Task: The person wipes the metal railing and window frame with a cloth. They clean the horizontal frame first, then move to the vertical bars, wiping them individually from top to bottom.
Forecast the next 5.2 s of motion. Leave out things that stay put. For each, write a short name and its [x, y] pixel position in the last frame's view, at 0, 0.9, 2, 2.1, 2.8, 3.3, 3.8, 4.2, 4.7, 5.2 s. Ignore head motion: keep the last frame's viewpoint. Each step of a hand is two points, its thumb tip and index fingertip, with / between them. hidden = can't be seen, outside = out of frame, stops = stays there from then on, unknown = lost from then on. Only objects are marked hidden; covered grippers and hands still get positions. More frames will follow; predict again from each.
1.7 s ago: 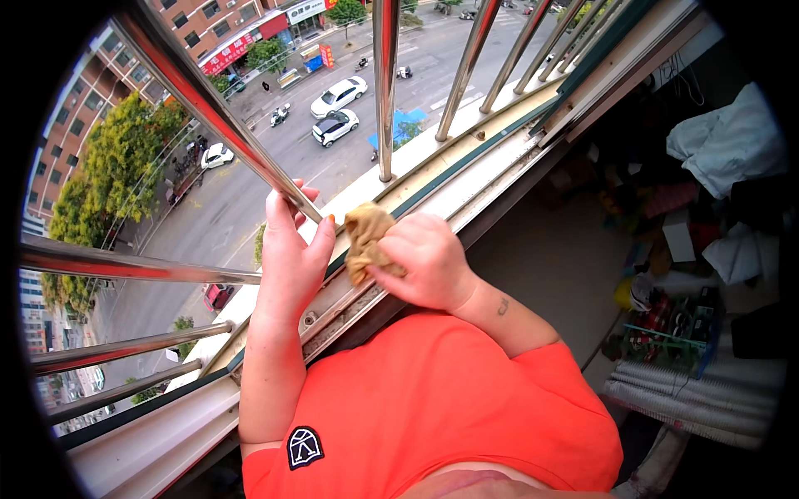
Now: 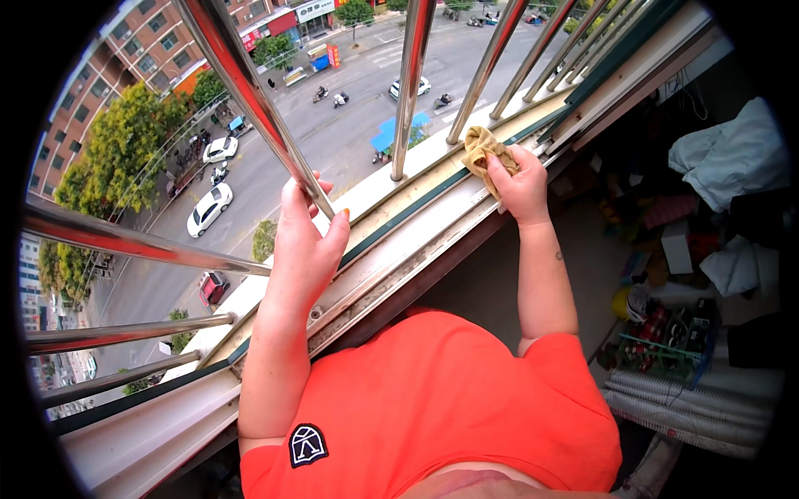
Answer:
tan cleaning cloth: [484, 153] [470, 165] [490, 152] [494, 148] [407, 215] [501, 142] [417, 210] [502, 141] [404, 218] [486, 157]
right hand: [488, 160]/[497, 164] [476, 173]/[485, 175] [495, 156]/[499, 158] [501, 150]/[504, 154] [419, 227]/[438, 224] [504, 146]/[511, 152] [427, 217]/[444, 214] [509, 143]/[511, 149] [414, 228]/[435, 227] [490, 161]/[497, 162]

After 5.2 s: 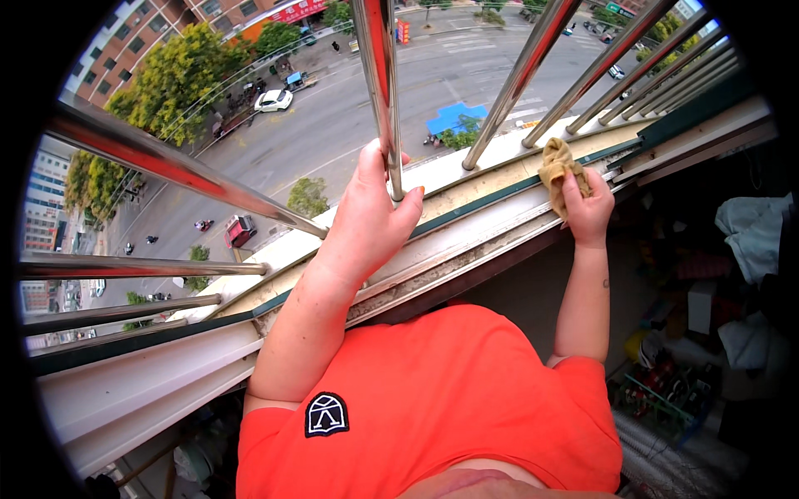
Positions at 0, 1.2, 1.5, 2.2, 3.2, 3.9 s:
tan cleaning cloth: [558, 168] [566, 164] [557, 165] [553, 170] [549, 172] [439, 225]
right hand: [562, 173]/[567, 176] [572, 166]/[575, 172] [559, 167]/[568, 177] [560, 172]/[567, 178] [555, 174]/[562, 181] [446, 244]/[463, 238]

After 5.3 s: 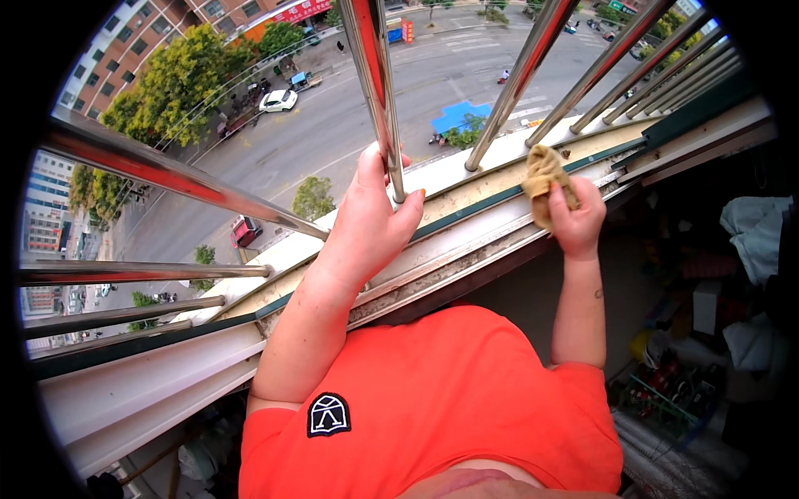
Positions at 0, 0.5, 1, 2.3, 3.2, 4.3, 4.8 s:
tan cleaning cloth: [544, 178] [505, 193] [539, 180] [581, 155] [577, 163] [576, 160] [444, 224]
right hand: [551, 184]/[558, 187] [511, 199]/[528, 208] [547, 187]/[554, 189] [590, 155]/[592, 163] [582, 167]/[586, 173] [585, 163]/[585, 169] [457, 239]/[473, 236]

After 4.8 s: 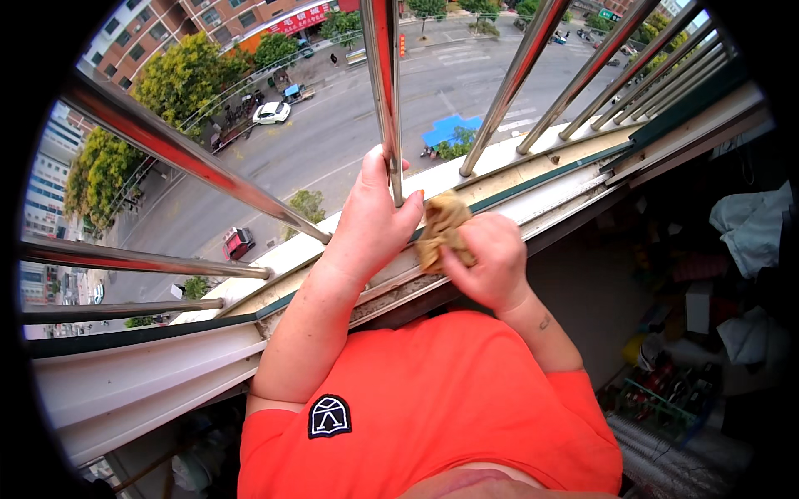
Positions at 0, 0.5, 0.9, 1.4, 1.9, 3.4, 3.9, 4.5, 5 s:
tan cleaning cloth: [442, 227] [552, 179] [540, 176] [430, 237] [574, 162] [426, 239] [569, 164] [436, 233] [570, 163]
right hand: [454, 242]/[469, 238] [558, 184]/[561, 184] [545, 182]/[555, 189] [442, 254]/[463, 251] [578, 163]/[583, 171] [434, 261]/[450, 250] [575, 167]/[580, 176] [444, 251]/[460, 245] [578, 167]/[581, 173]

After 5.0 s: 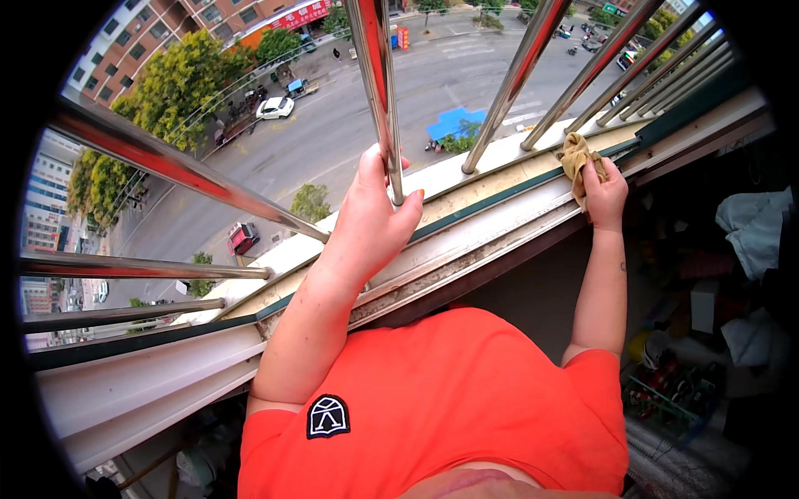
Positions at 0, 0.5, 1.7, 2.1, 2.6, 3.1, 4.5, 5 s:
tan cleaning cloth: [576, 160] [437, 231] [421, 241] [581, 157] [401, 256] [578, 161] [425, 264] [447, 220]
left hand: [418, 192]/[397, 148] [417, 192]/[395, 149] [414, 190]/[390, 144] [417, 187]/[395, 141] [413, 186]/[389, 142] [414, 189]/[395, 142] [360, 222]/[324, 184] [328, 290]/[317, 266]
right hand: [583, 163]/[587, 170] [446, 246]/[468, 247] [430, 259]/[450, 255] [586, 157]/[591, 161] [400, 286]/[428, 271] [577, 161]/[583, 166] [346, 286]/[349, 278] [440, 235]/[459, 226]

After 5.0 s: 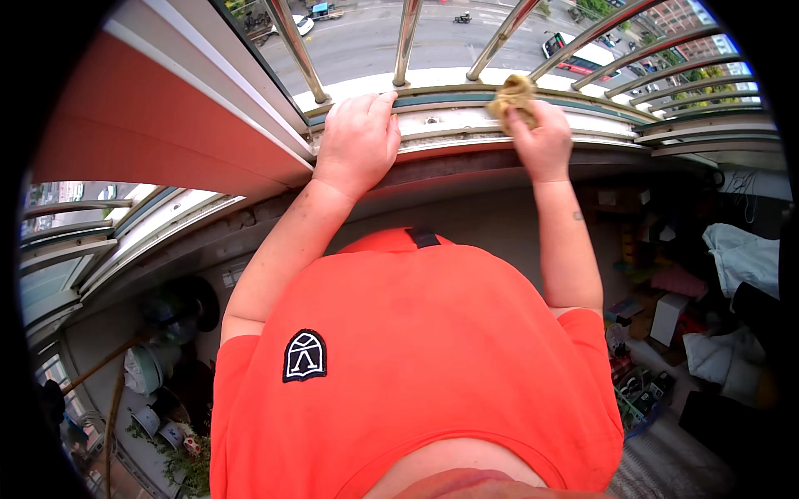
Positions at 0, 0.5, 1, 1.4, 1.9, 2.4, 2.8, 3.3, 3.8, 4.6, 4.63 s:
tan cleaning cloth: [513, 100] [426, 104] outside hidden outside hidden [585, 32] hidden [620, 58] [610, 60] [611, 60]
left hand: [394, 118]/[392, 93] [374, 113]/[376, 94] [367, 114]/[369, 104] [367, 115]/[369, 107] [368, 115]/[369, 104] [368, 116]/[368, 107] [368, 116]/[370, 105] [362, 116]/[365, 104] [370, 123]/[371, 106] [436, 38]/[439, 0] [439, 36]/[445, 0]
right hand: [505, 108]/[520, 109] [448, 132]/[446, 114] [646, 7]/[667, 3] unknown

